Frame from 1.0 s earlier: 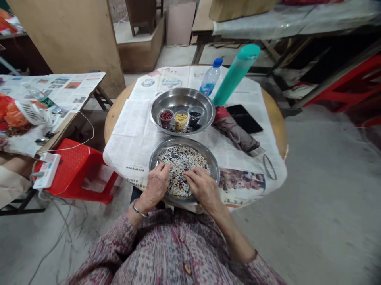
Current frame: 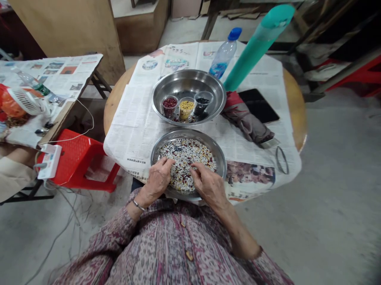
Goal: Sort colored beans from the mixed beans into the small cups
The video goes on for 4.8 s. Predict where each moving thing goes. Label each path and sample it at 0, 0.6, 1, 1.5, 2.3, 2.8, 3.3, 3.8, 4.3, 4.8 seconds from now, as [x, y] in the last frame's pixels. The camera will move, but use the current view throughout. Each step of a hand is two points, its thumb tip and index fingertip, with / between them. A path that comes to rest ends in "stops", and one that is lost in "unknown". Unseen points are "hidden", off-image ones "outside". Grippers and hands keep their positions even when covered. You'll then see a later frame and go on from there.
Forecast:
left hand: [168, 165]/[176, 164] [168, 165]/[176, 159] [165, 165]/[175, 158] [170, 165]/[175, 162] [171, 166]/[173, 167] [172, 168]/[174, 168] [175, 168]/[175, 169] [174, 168]/[176, 170] [181, 171]/[184, 171] [179, 157]/[183, 154]
right hand: [192, 170]/[189, 167] [191, 172]/[188, 170] [176, 166]/[173, 165] [179, 166]/[177, 165] [186, 122]/[187, 120] [197, 140]/[195, 139] [185, 172]/[180, 170] [181, 180]/[180, 171] [199, 172]/[195, 168] [201, 173]/[194, 169]

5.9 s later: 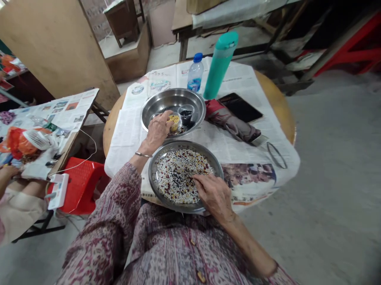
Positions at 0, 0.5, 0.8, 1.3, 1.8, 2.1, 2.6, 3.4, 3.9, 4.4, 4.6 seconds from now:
red bean: hidden hidden hidden hidden hidden hidden hidden hidden hidden [173, 153] [160, 127]
left hand: [171, 120]/[174, 115] [181, 175]/[186, 175] [172, 175]/[174, 171] [178, 166]/[182, 168] [178, 177]/[180, 172] [188, 199]/[187, 191] [177, 164]/[179, 160] [172, 176]/[180, 177] [170, 179]/[177, 180] [180, 182]/[178, 184] [179, 182]/[178, 184]
right hand: [196, 179]/[192, 178] [196, 180]/[193, 176] [197, 180]/[192, 173] [190, 171]/[185, 169] [188, 172]/[183, 169] [191, 185]/[186, 181] [191, 163]/[186, 159] [198, 171]/[191, 169] [194, 178]/[188, 179] [175, 155]/[172, 155] [161, 129]/[159, 129]

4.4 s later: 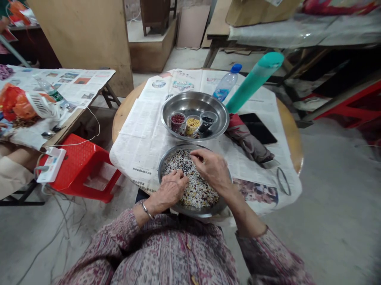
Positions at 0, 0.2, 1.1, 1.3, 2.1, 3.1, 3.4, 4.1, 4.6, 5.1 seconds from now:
red bean: [190, 154] [183, 124] [176, 116] hidden hidden hidden hidden hidden hidden hidden
left hand: [188, 184]/[185, 185] [186, 183]/[185, 185] [187, 184]/[184, 186] [185, 184]/[184, 185] [181, 183]/[183, 184] [196, 183]/[196, 184] [192, 198]/[195, 195] [179, 194]/[183, 179] [188, 169]/[196, 165] [184, 170]/[189, 170]
right hand: [192, 155]/[188, 155] [185, 126]/[181, 126] [178, 116]/[175, 117] [184, 128]/[180, 129] [201, 166]/[198, 168] [204, 178]/[198, 175] [201, 177]/[199, 168] [201, 194]/[200, 183] [199, 168]/[193, 162] [195, 171]/[189, 169]

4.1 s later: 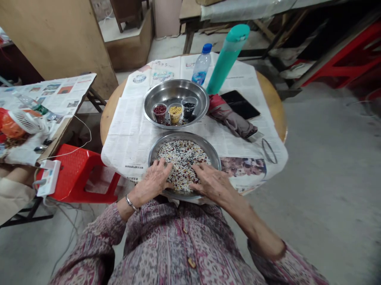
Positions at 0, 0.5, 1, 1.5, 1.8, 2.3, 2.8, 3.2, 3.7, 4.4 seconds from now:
left hand: [171, 184]/[173, 168] [176, 158]/[183, 153] [173, 160]/[178, 159] [182, 179]/[184, 173] [178, 158]/[183, 157] [173, 173]/[173, 166] [187, 167]/[191, 165] [184, 162]/[189, 163] [185, 164]/[192, 165] [190, 170]/[192, 165]
right hand: [193, 180]/[191, 170] [186, 155]/[181, 150] [184, 158]/[179, 158] [190, 171]/[185, 172] [195, 162]/[190, 158] [187, 169]/[176, 167] [198, 168]/[190, 167] [197, 168]/[191, 165] [189, 168]/[180, 165] [196, 167]/[185, 162]

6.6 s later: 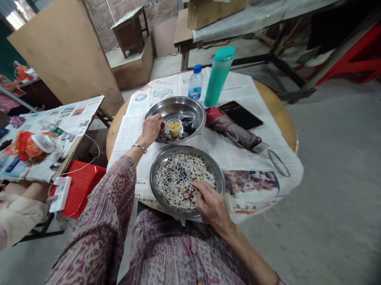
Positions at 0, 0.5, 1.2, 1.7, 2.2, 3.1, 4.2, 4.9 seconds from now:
left hand: [162, 120]/[164, 122] [172, 160]/[175, 160] [184, 178]/[191, 180] [197, 186]/[205, 170] [177, 179]/[179, 179] [192, 206]/[199, 195] [191, 177]/[196, 178] [172, 186]/[175, 187]
right hand: [199, 191]/[188, 184] [199, 191]/[188, 184] [201, 189]/[191, 180] [204, 191]/[196, 184] [204, 192]/[197, 189] [204, 194]/[197, 191] [203, 195]/[196, 191] [195, 191]/[194, 183]

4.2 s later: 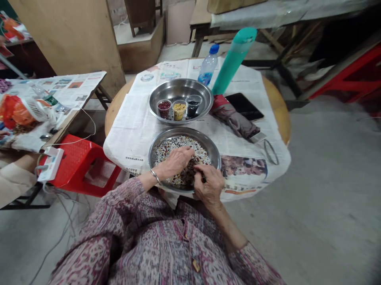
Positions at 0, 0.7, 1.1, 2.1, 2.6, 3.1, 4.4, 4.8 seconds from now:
left hand: [189, 157]/[193, 158] [170, 162]/[172, 164] [168, 162]/[172, 161] [163, 161]/[170, 157] stops
right hand: [199, 172]/[193, 168] [191, 169]/[191, 162] [180, 168]/[174, 167] [174, 164]/[170, 164] [179, 155]/[173, 154] [171, 172]/[167, 169] [169, 175]/[165, 172] [182, 147]/[181, 143]

